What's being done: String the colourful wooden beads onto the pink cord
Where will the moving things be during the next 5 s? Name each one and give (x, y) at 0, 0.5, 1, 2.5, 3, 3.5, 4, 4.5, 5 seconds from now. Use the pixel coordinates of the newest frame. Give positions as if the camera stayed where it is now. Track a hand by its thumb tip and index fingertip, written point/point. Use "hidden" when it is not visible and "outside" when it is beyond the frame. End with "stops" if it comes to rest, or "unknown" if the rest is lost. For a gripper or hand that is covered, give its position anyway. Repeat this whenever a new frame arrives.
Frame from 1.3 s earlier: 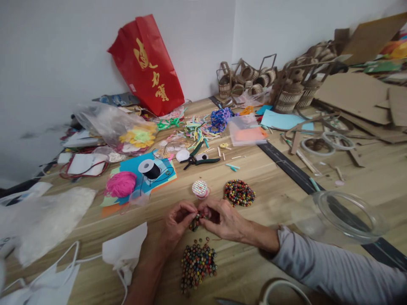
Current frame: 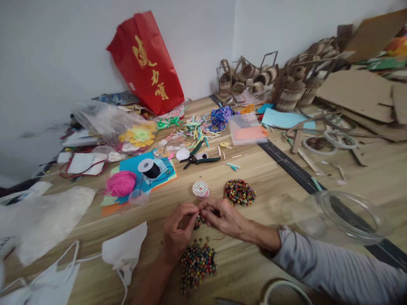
colourful wooden bead bracelet: (199, 220) (199, 220) (201, 215) (199, 215) (200, 218) (201, 219) (202, 217) (197, 214) (193, 212)
right hand: (202, 213)/(198, 216) (202, 211)/(202, 217) (204, 203)/(204, 210) (209, 199)/(208, 204) (198, 216)/(202, 213) (198, 217)/(200, 213) (199, 212)/(201, 214) (204, 205)/(204, 208) (206, 200)/(206, 203)

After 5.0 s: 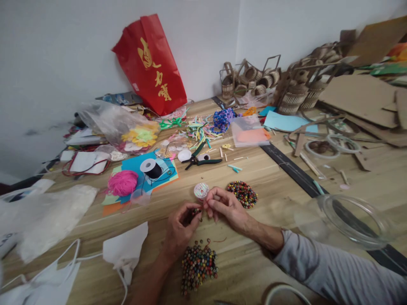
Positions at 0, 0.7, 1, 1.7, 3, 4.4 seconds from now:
colourful wooden bead bracelet: (195, 213) (196, 214) (192, 216) (191, 219) (190, 219) (199, 223)
left hand: (201, 214)/(202, 211) (200, 212)/(200, 211) (201, 213)/(201, 213) (202, 216)/(203, 216) (200, 217)/(200, 218) (211, 231)/(203, 223)
right hand: (208, 201)/(208, 204) (204, 214)/(199, 200) (203, 216)/(202, 212) (203, 213)/(205, 218) (206, 210)/(211, 221) (204, 216)/(206, 227)

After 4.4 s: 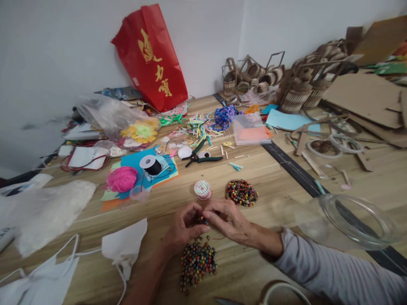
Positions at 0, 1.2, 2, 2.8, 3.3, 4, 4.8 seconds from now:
colourful wooden bead bracelet: (199, 220) (194, 228) (192, 229) (192, 229) (192, 229) (192, 228) (194, 226)
left hand: (211, 229)/(203, 220) (204, 216)/(199, 228) (205, 215)/(203, 223) (206, 219)/(202, 224) (205, 216)/(202, 222) (206, 217)/(202, 220) (205, 221)/(202, 218)

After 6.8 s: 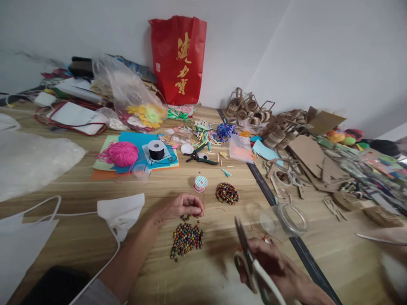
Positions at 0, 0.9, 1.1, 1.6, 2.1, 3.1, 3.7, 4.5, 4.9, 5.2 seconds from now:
colourful wooden bead bracelet: (189, 216) (186, 203) (187, 203) (190, 205) (192, 207) (194, 211) stops
white-handled scissors: (252, 265) (210, 244) (212, 238) (217, 221) (213, 215) stops
thin pink cord: (209, 219) (209, 206) (210, 205) hidden hidden hidden hidden hidden hidden hidden
left hand: (204, 214)/(202, 213) (199, 196)/(197, 197) (199, 197)/(197, 197) (198, 196)/(197, 194) (200, 196)/(199, 196) (203, 202)/(203, 202) (204, 202)/(204, 202) (203, 203)/(203, 202) stops
right hand: (254, 279)/(236, 258) (213, 261)/(209, 226) (215, 249)/(206, 226) (221, 231)/(215, 209) (218, 222)/(211, 204) (216, 222)/(211, 206) (217, 221)/(211, 208) stops

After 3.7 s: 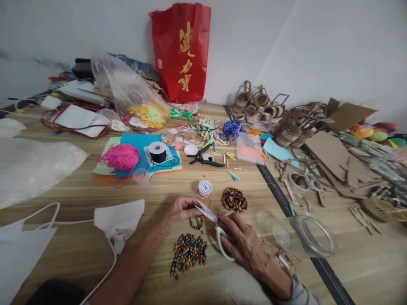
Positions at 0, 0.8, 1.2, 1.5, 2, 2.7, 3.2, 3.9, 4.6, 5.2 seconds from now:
colourful wooden bead bracelet: (196, 222) (197, 222) (196, 221) (196, 222) (196, 216) (197, 212) (198, 213) (205, 214) (204, 213) (201, 216)
white-handled scissors: (219, 227) (219, 226) (219, 225) (220, 225) (220, 245) (210, 292) stops
left hand: (207, 213)/(208, 211) (206, 213)/(206, 211) (206, 212)/(203, 209) (206, 214)/(203, 210) (203, 207)/(200, 206) (201, 210)/(202, 204) (202, 212)/(202, 208) (205, 212)/(207, 210) (202, 204)/(202, 213) (203, 207)/(203, 211)
right hand: (223, 233)/(216, 218) (223, 233)/(216, 219) (224, 232)/(216, 219) (225, 231)/(217, 219) (223, 251)/(215, 235) outside/(208, 304) (217, 232)/(213, 220) (216, 209)/(213, 209) (208, 219)/(204, 213) (211, 218)/(208, 218)

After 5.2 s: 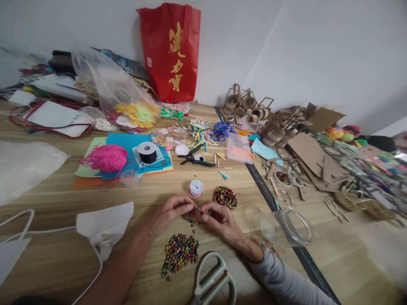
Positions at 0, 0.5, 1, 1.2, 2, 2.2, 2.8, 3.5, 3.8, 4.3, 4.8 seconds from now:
colourful wooden bead bracelet: (193, 216) (225, 197) hidden hidden hidden hidden hidden hidden hidden hidden hidden
spool of pink cord: (196, 188) (196, 188) (196, 188) (196, 188) (196, 188) (196, 188) (196, 188) (196, 188) (196, 188) (196, 188) (186, 181)
thin pink cord: hidden (209, 218) (205, 210) (203, 209) (203, 211) (202, 210) (197, 206) (194, 205) (195, 204) (210, 206) (207, 201)
left hand: (194, 207)/(195, 210) (194, 205)/(194, 209) (194, 205)/(194, 209) (195, 205)/(194, 209) (194, 206)/(194, 209) (195, 206)/(195, 210) (197, 208)/(191, 208) (195, 205)/(190, 210) (195, 203)/(189, 207) (194, 198)/(190, 185) (190, 185)/(189, 174)
right hand: (202, 217)/(200, 217) (236, 196)/(233, 194) (212, 231)/(209, 232) (199, 244)/(197, 247) (210, 233)/(204, 236) (209, 226)/(205, 231) (197, 211)/(196, 213) (192, 212)/(191, 215) (198, 207)/(192, 211) (197, 225)/(191, 227) (196, 229)/(190, 230)

